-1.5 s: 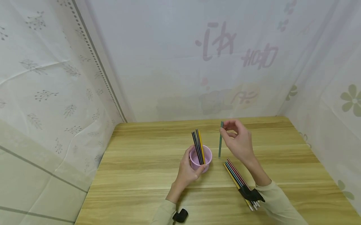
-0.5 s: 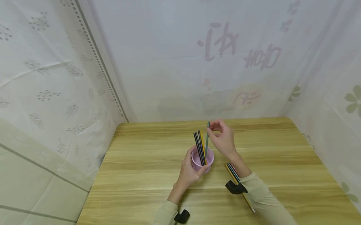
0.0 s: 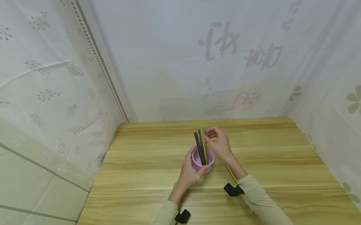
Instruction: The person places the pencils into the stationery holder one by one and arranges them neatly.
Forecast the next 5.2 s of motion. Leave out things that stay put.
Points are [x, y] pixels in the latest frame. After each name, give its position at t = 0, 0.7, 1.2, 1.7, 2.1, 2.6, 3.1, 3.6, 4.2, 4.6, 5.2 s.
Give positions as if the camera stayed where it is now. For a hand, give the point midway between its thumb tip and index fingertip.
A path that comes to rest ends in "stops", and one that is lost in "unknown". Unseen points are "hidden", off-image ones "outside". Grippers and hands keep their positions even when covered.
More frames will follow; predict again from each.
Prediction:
red striped pencil: [245, 181] [245, 181] [245, 181] [245, 181] [245, 181] [246, 181] [245, 181] [241, 170] [236, 157] [234, 146] [225, 130]
right hand: [201, 135] [210, 139] [220, 144] [227, 155] [231, 162] [233, 167] [232, 168] [230, 158] [231, 145] [232, 137] [226, 122]

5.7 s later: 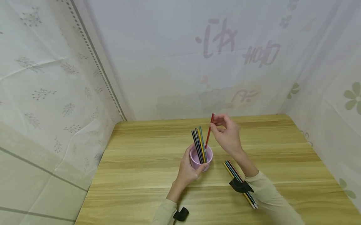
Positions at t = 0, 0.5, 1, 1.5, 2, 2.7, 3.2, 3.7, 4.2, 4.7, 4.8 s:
red striped pencil: [209, 131] [203, 142] stops
red striped pencil: [243, 180] [243, 180] [243, 180] [243, 180] [243, 180] [243, 180] [243, 180] [245, 181] [242, 172] [235, 162] [233, 160]
right hand: [208, 123] [199, 132] [199, 139] [205, 141] [218, 146] [229, 159] [231, 168] [231, 169] [228, 161] [226, 151] [226, 148]

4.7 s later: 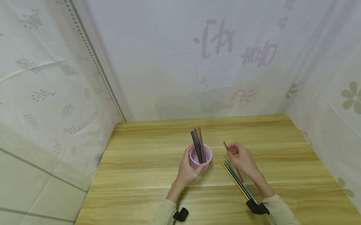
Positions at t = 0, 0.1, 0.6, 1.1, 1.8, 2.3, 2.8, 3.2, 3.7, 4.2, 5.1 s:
red striped pencil: [234, 162] [232, 160] [228, 146] [223, 133] [205, 135] [201, 143] [194, 148] stops
right hand: [225, 151] [225, 149] [226, 137] [223, 125] [205, 126] [197, 133] [197, 139] [205, 141] [216, 146] [223, 153] [227, 165]

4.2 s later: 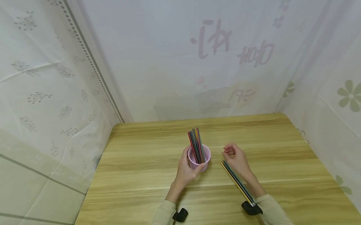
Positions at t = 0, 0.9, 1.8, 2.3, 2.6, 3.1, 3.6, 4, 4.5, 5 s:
green pencil: [239, 181] [240, 181] [236, 166] [227, 146] [222, 138] [209, 133] [198, 146] stops
right hand: [221, 153] [225, 165] [225, 149] [224, 132] [223, 124] [212, 120] [197, 132] [193, 136] [199, 139] [211, 145]

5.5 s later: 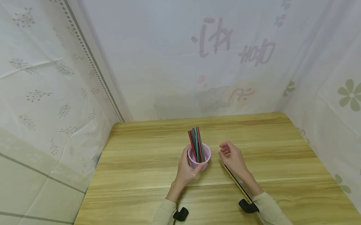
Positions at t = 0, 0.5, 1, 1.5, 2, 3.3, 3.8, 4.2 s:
black striped pencil: [238, 182] [238, 182] [239, 183] [239, 180] [239, 179] [226, 156] [216, 141] [205, 134]
right hand: [217, 152] [221, 159] [223, 167] [223, 169] [223, 169] [217, 140] [210, 125] [202, 118]

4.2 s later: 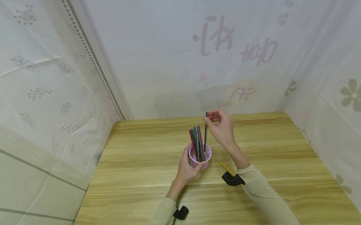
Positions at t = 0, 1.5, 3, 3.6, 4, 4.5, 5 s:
black striped pencil: [206, 133] [199, 144] stops
yellow pencil: [237, 178] [237, 178] [237, 178] [237, 178] [239, 179] [233, 161] [224, 143]
right hand: [204, 118] [196, 134] [224, 159] [227, 173] [227, 172] [224, 151] [219, 133]

